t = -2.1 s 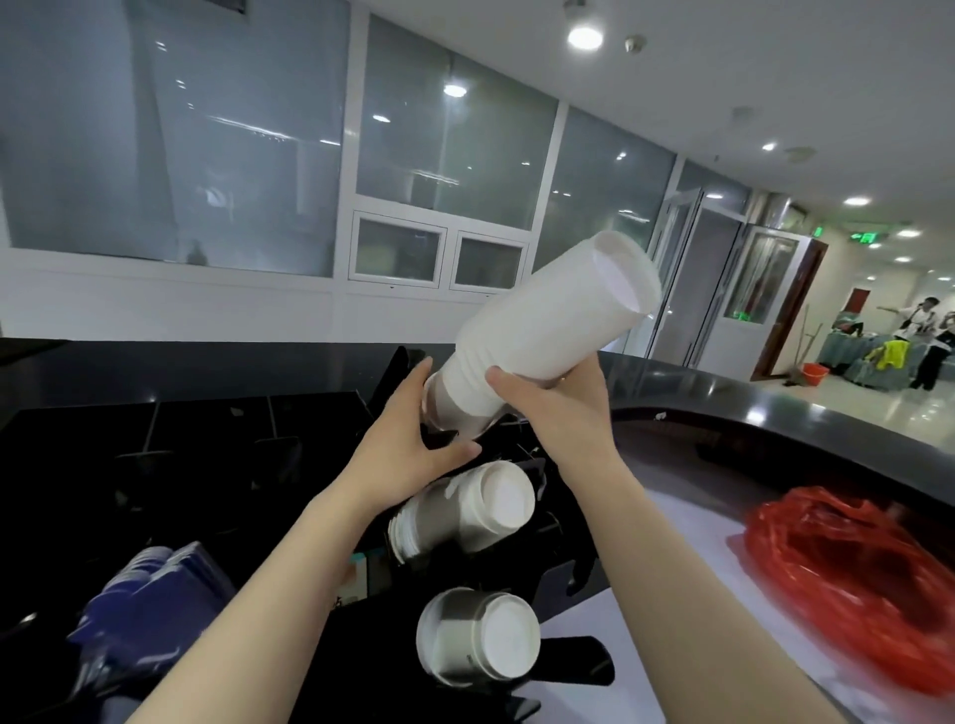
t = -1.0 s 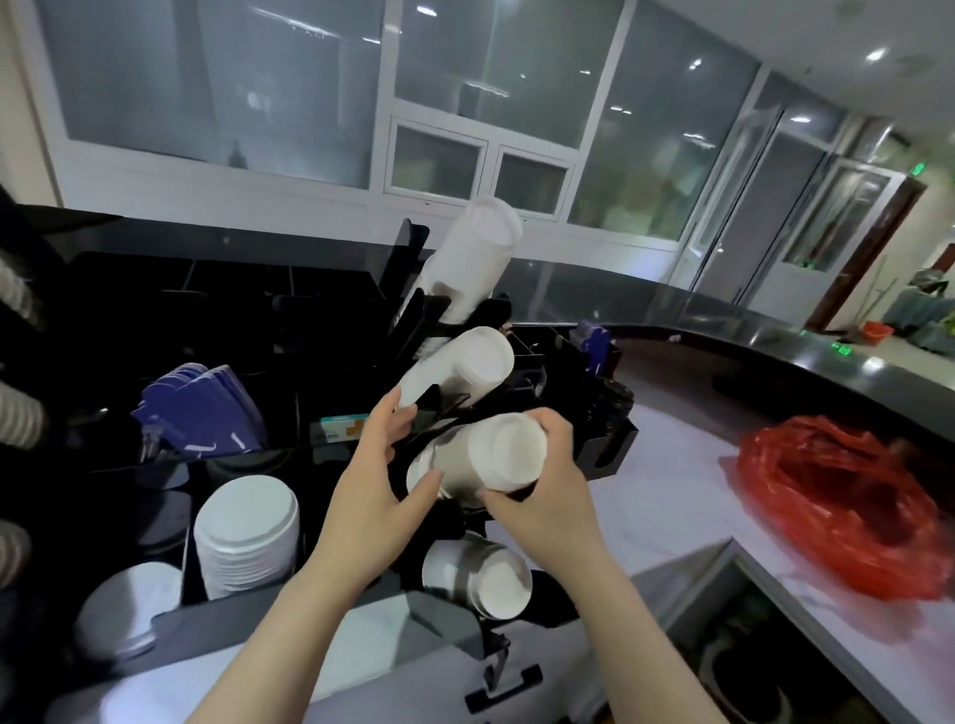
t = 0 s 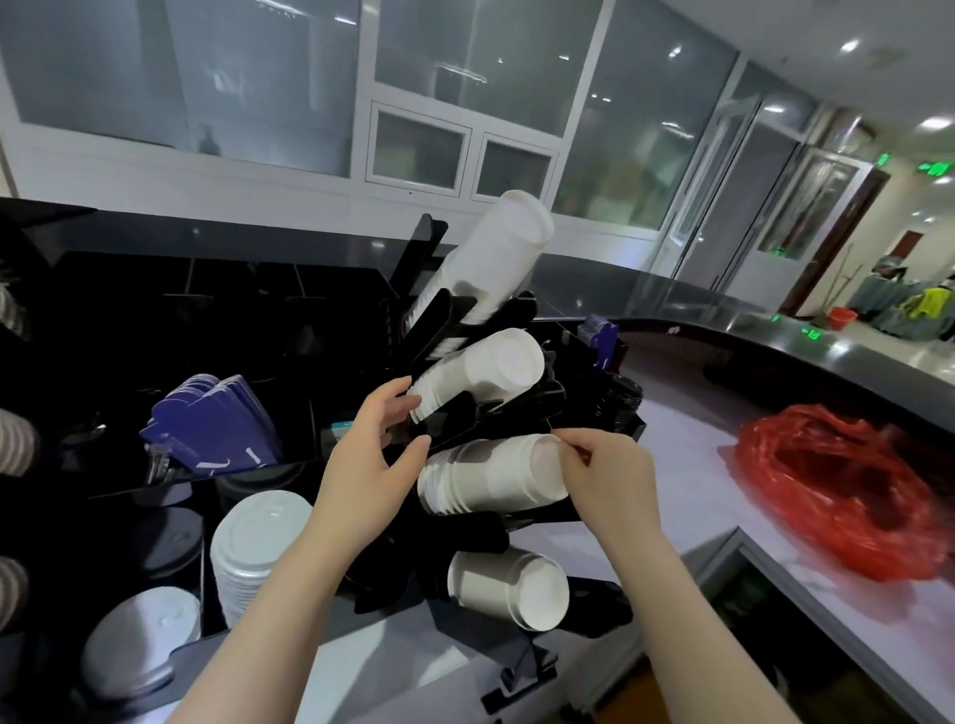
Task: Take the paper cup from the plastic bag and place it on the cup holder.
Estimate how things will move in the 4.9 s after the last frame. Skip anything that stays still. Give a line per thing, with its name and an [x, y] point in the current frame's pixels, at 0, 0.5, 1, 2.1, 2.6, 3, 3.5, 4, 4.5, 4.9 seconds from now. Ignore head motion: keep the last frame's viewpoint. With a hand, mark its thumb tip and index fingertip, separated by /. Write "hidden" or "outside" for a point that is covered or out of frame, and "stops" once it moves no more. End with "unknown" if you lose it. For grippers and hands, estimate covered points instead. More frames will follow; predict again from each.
stack of white paper cups: [492, 257] [492, 257] [493, 259] [502, 251] [589, 236] [642, 410] [645, 563] [513, 567] [516, 567] [486, 565]
left hand: [423, 438]/[413, 376] [431, 407]/[433, 355] [466, 322]/[440, 252] [474, 334]/[449, 260] [552, 314]/[545, 269] [575, 465]/[567, 406] [488, 551]/[496, 503] [430, 582]/[447, 538] [517, 554]/[542, 506] [576, 561]/[607, 514]
right hand: [569, 444]/[542, 431] [553, 404]/[542, 391] [489, 298]/[516, 266] [472, 286]/[492, 262] [554, 297]/[550, 260] [729, 436]/[757, 353] [719, 585]/[734, 504] [512, 609]/[549, 533] [550, 601]/[564, 506] [542, 593]/[524, 526]

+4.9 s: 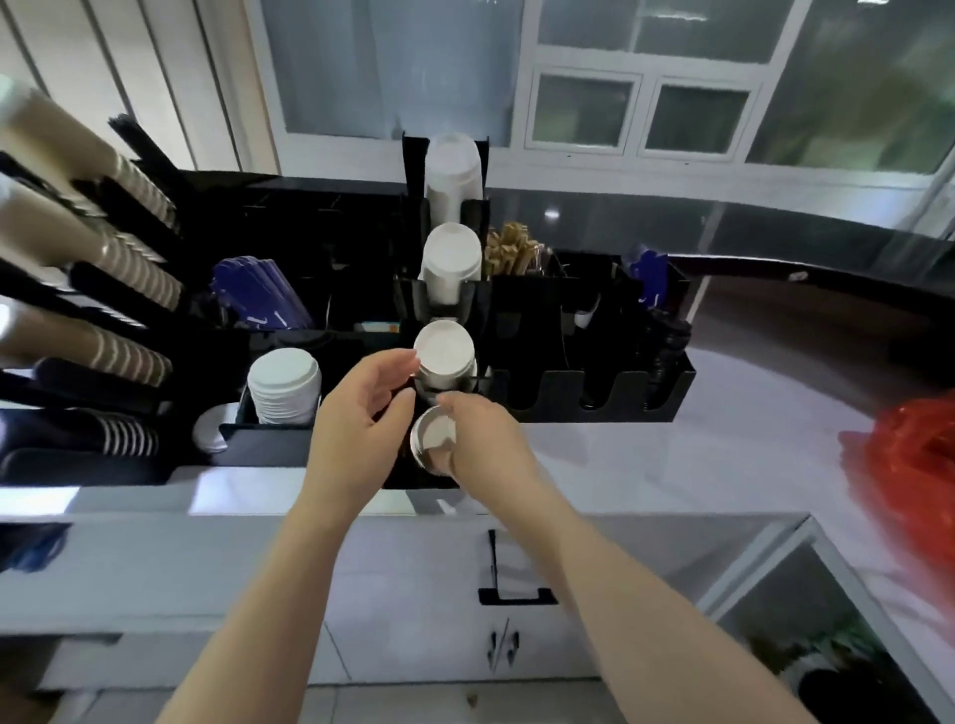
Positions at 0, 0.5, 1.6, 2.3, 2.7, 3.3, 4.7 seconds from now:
stack of white paper cups: [436, 439] [440, 447] [442, 459] stops
short stack of black lids: hidden hidden [681, 315] [658, 324] [664, 310] [607, 324] [591, 354]
left hand: [403, 392]/[419, 351] [396, 393]/[413, 355] [582, 364]/[587, 334] [598, 362]/[552, 312] [593, 363]/[552, 312] [569, 375]/[533, 335] [554, 393]/[541, 345]
right hand: [430, 445]/[436, 394] [449, 422]/[446, 401] [668, 360]/[671, 333] [637, 349]/[646, 304] [648, 336]/[653, 288] [594, 352]/[593, 301] [595, 380]/[572, 330]

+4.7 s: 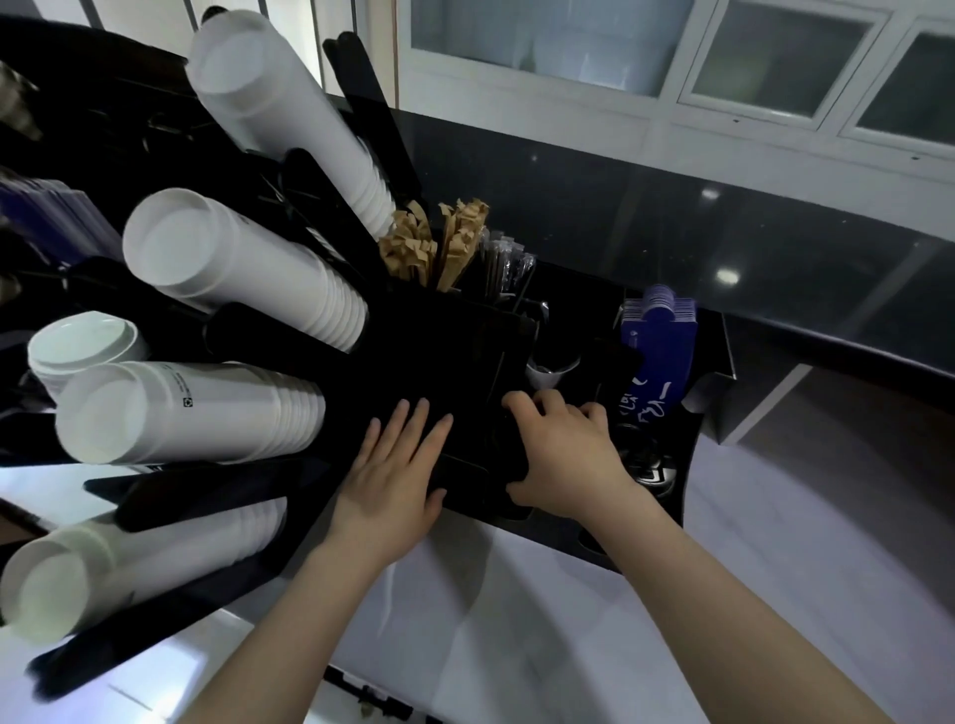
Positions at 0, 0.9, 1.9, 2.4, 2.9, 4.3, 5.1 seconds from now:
short stack of black lids: [515, 443] [524, 462] stops
stack of black lids: [649, 469] [635, 456] [632, 430] [528, 428] [482, 421] [391, 415] [404, 409]
left hand: [444, 479]/[446, 403] [503, 496]/[507, 413] [522, 485]/[516, 419] [497, 448]/[527, 421] [462, 451]/[487, 416] [380, 479]/[344, 402] [387, 487]/[359, 408]
right hand: [509, 483]/[507, 394] [603, 499]/[625, 402] [597, 477]/[648, 372] [511, 485]/[533, 362] [457, 501]/[481, 367] [390, 466]/[404, 389] [405, 434]/[418, 403]

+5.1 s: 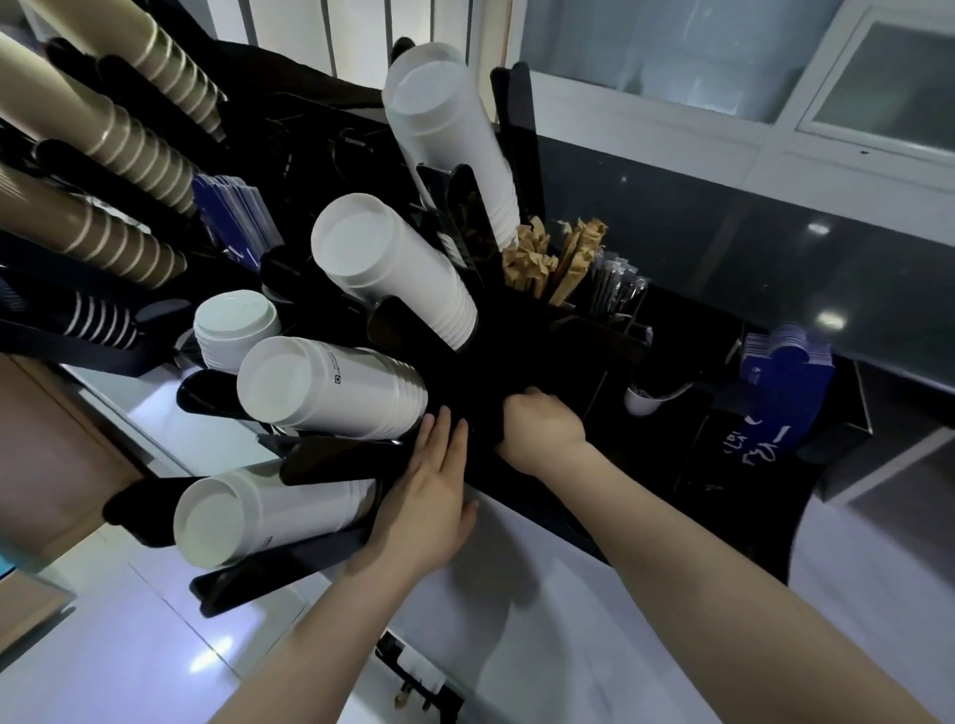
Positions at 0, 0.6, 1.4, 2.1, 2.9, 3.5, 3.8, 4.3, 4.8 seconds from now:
short stack of black lids: [621, 487] [621, 487] [621, 487] [624, 488] [648, 461] [631, 453] [658, 483] [634, 494] [644, 497]
stack of black lids: [504, 413] [524, 433] stops
stack of black lids: hidden hidden [716, 526] [812, 509] [811, 523] [816, 511] [852, 528] [873, 547] [866, 556]
left hand: [477, 486]/[461, 407] [489, 485]/[499, 418] [584, 534]/[616, 478] [610, 504]/[641, 439] [634, 503]/[647, 396] [619, 485]/[617, 392] [639, 518]/[646, 417] [613, 530]/[635, 440] [681, 539]/[737, 475]
right hand: [497, 438]/[510, 410] [517, 453]/[521, 430] [684, 557]/[702, 459] [774, 558]/[818, 455] [773, 565]/[823, 460] [779, 551]/[836, 456] [807, 563]/[873, 481] [828, 579]/[899, 498] [822, 590]/[889, 506]

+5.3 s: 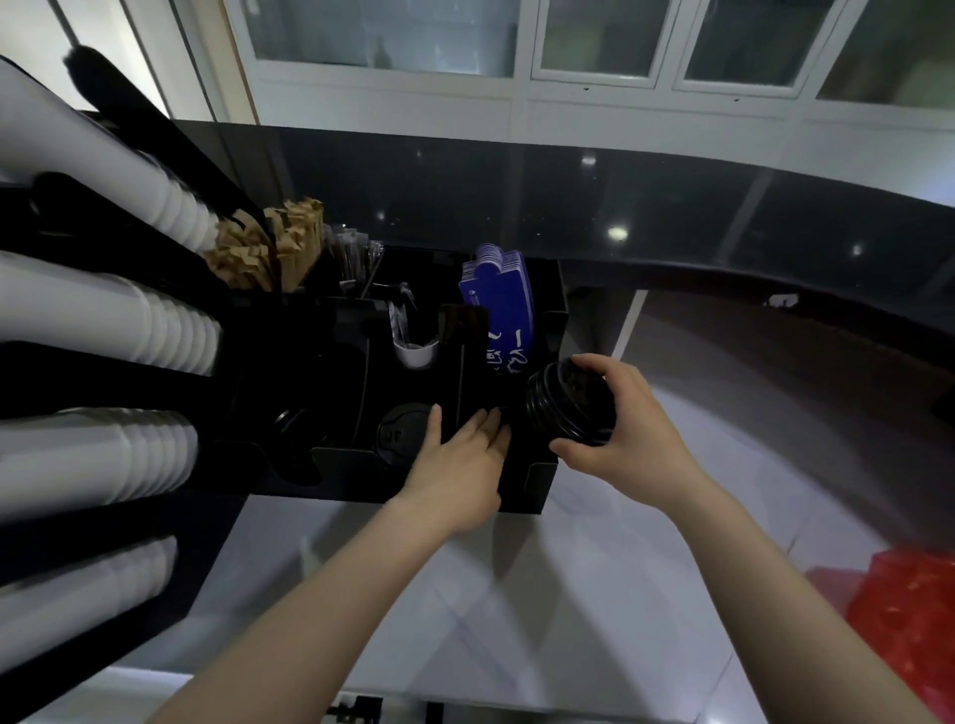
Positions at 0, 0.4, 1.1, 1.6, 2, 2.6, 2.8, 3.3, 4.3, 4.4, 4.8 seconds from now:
stack of black lids: [570, 403] [492, 413] outside outside outside outside outside outside outside stops
left hand: [491, 471]/[509, 406] [404, 485]/[396, 397] outside outside outside outside outside outside outside outside outside
right hand: [552, 445]/[570, 360] [476, 461]/[486, 367] outside outside outside outside/[2, 446] outside/[10, 433] [1, 489]/[54, 431] outside/[28, 493] outside/[29, 490] outside

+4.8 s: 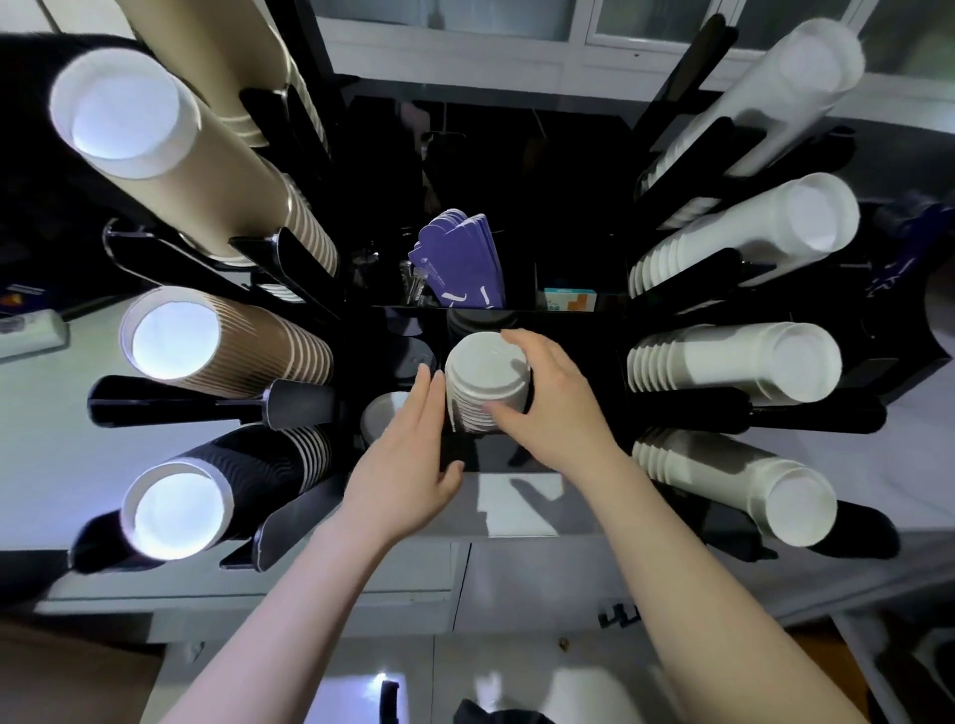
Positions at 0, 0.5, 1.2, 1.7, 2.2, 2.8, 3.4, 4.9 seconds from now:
stack of white lids: [486, 373] [487, 364] [403, 365] [388, 401] [393, 403] [393, 403] [393, 403] [393, 364]
left hand: [463, 454]/[439, 361] [451, 458]/[425, 373] [414, 467]/[361, 379] [403, 475]/[362, 402] [407, 480]/[384, 402] [425, 462]/[411, 390] [454, 468]/[458, 393] [404, 461]/[344, 390]
right hand: [484, 399]/[502, 328] [478, 400]/[491, 324] [396, 411]/[404, 336] [402, 424]/[386, 379] [421, 435]/[405, 379] [444, 428]/[453, 370] [561, 435]/[543, 392] [387, 399]/[389, 326]

